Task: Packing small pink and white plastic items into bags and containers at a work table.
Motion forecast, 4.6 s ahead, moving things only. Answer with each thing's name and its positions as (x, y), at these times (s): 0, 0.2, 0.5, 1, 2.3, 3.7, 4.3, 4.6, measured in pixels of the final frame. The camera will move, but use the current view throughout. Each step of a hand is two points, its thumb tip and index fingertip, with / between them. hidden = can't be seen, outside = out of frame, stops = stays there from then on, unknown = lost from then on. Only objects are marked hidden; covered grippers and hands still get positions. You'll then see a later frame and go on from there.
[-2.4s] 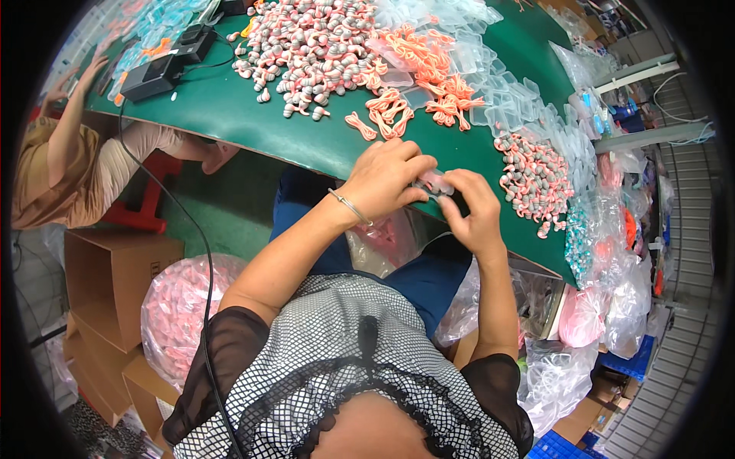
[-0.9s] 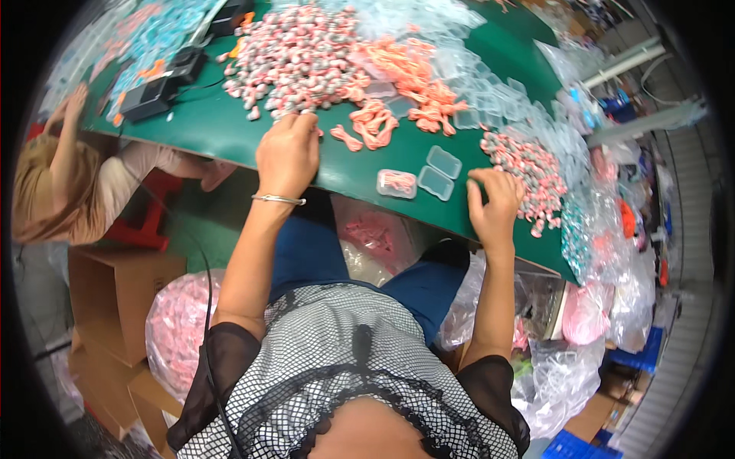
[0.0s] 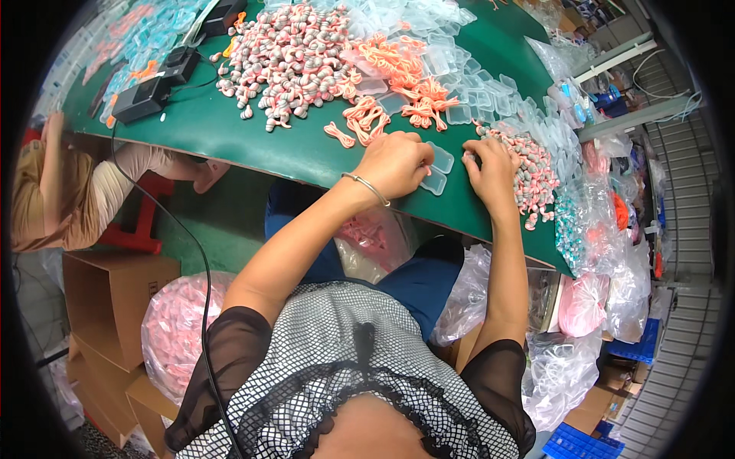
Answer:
small clear plastic case: (438, 170) (438, 170) (438, 170) (438, 170) (432, 167) (435, 176) (424, 171) (417, 177)
bundled orange cord: hidden hidden hidden hidden (439, 120) (433, 175) (424, 174) (419, 173)
pink and grey earplug: (469, 154) (466, 159) (469, 152) (469, 158) (432, 178) hidden hidden hidden
left hand: (426, 169)/(424, 162) (425, 169)/(420, 162) (418, 182)/(417, 161) (416, 185)/(419, 162) (418, 187)/(421, 168) (421, 186)/(430, 151) (412, 179)/(414, 162) (403, 196)/(411, 172)
right hand: (470, 156)/(469, 146) (461, 164)/(465, 151) (463, 157)/(465, 143) (469, 162)/(470, 152) (442, 132)/(445, 128) (445, 177)/(446, 161) (440, 161)/(435, 146) (456, 136)/(457, 131)

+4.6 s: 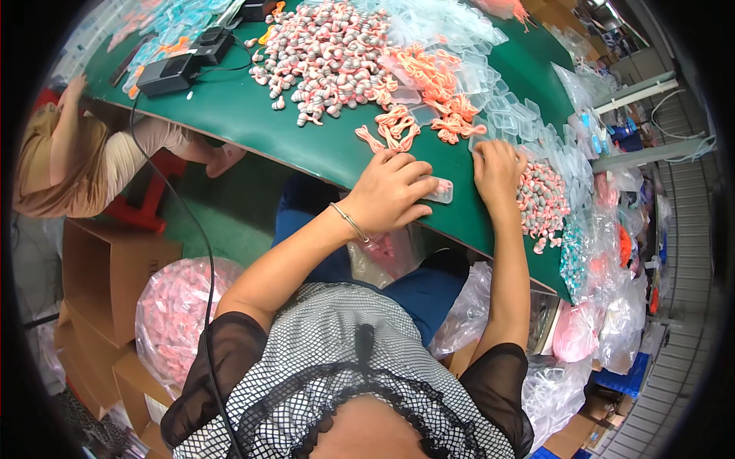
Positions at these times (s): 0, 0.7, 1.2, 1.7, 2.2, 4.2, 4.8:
small clear plastic case: (479, 145) (468, 178) (466, 179) (466, 179) (466, 179) (468, 180) (471, 186)
bundled orange cord: hidden (455, 168) (455, 168) (455, 168) (455, 168) (465, 190) (469, 192)
left hand: (422, 207)/(433, 185) (309, 121)/(307, 108) (313, 117)/(309, 113) (342, 141)/(342, 132) (348, 132)/(342, 126) (450, 195)/(460, 178) (451, 195)/(465, 161)
right hand: (477, 154)/(478, 150) (474, 198)/(474, 190) (489, 200)/(493, 191) (490, 198)/(491, 190) (479, 198)/(482, 188) (474, 189)/(473, 184) (483, 181)/(486, 174)

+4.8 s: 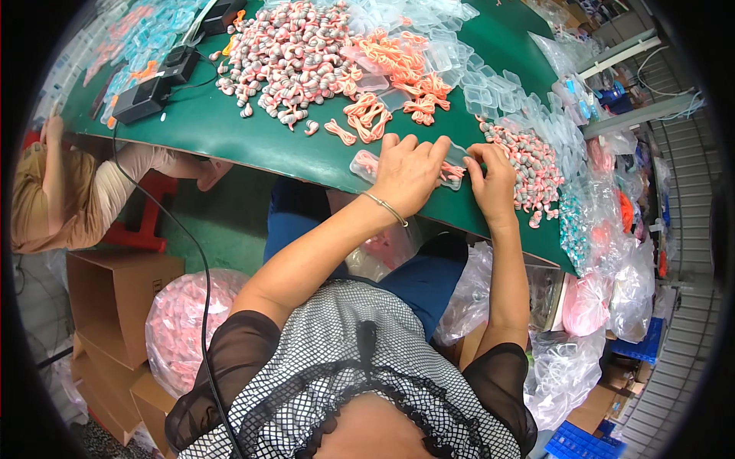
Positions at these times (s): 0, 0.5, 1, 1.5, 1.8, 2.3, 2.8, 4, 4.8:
small clear plastic case: (455, 166) (456, 174) (455, 171) (440, 177) (425, 180) (425, 180) (425, 180) hidden hidden
small clear plastic case: hidden hidden hidden (476, 100) (467, 126) (455, 157) (456, 163) stops
bundled orange cord: (451, 172) (454, 173) (448, 175) (441, 177) (425, 178) (425, 178) (425, 178) hidden hidden
pink and grey earplug: hidden hidden hidden hidden hidden hidden (480, 121) (456, 172) (449, 170)
left hand: (436, 178)/(445, 141) (435, 178)/(451, 155) (443, 171)/(441, 163) (424, 187)/(429, 174) (409, 188)/(417, 172) (307, 123)/(311, 120) (368, 128)/(365, 120) (443, 175)/(447, 162) (437, 180)/(443, 149)
right hand: (468, 160)/(470, 152) (471, 178)/(470, 166) (455, 177)/(460, 163) (480, 102)/(480, 98) (472, 147)/(473, 141) (456, 181)/(453, 175) (487, 126)/(489, 124) (458, 133)/(457, 125) (469, 165)/(473, 159)

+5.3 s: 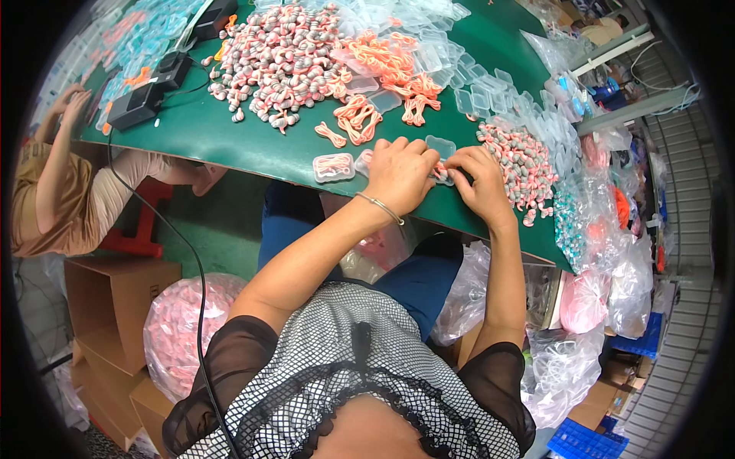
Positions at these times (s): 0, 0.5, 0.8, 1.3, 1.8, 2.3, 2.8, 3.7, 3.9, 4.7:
small clear plastic case: (441, 160) (443, 159) (444, 159) (446, 159) (448, 166) (449, 169) (441, 170) (430, 174) stops
small clear plastic case: hidden hidden hidden hidden hidden hidden (482, 103) (453, 132) (449, 131) (448, 139)
left hand: (429, 182)/(432, 162) (430, 182)/(434, 161) (430, 183)/(431, 164) (432, 180)/(433, 163) (432, 179)/(437, 139) (438, 177)/(436, 163) (427, 181)/(425, 164) (294, 126)/(293, 115) (294, 121)/(290, 116) (417, 141)/(428, 137)
right hand: (451, 171)/(451, 165) (452, 167)/(449, 161) (454, 171)/(450, 165) (455, 176)/(452, 161) (460, 164)/(464, 153) (448, 180)/(450, 164) (477, 110)/(480, 100) (463, 142)/(468, 132) (460, 145)/(461, 134) (469, 135)/(472, 133)

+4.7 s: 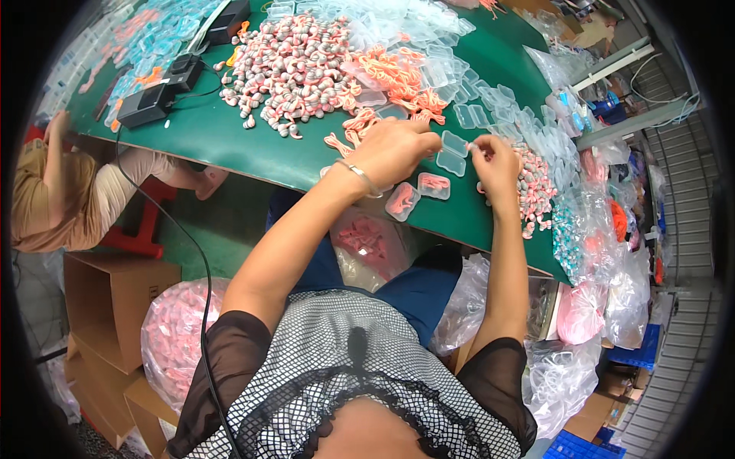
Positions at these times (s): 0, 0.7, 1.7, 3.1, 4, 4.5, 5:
small clear plastic case: (452, 153) (456, 156) (451, 157) (453, 158) (455, 162) (465, 159) (455, 206)
bundled orange cord: hidden hidden (449, 128) (446, 162) (448, 162) hidden hidden
pink and grey earplug: (471, 147) (452, 164) hidden hidden hidden hidden hidden
left hand: (423, 154)/(433, 150) (439, 163)/(449, 149) (431, 170)/(442, 151) (433, 165)/(441, 156) (433, 168)/(449, 139) (454, 161)/(450, 149) (445, 219)/(434, 195)
right hand: (472, 149)/(475, 147) (458, 169)/(459, 168) (461, 132)/(466, 130) (458, 171)/(454, 161) (457, 168)/(461, 153) (464, 169)/(466, 153) (453, 212)/(455, 185)

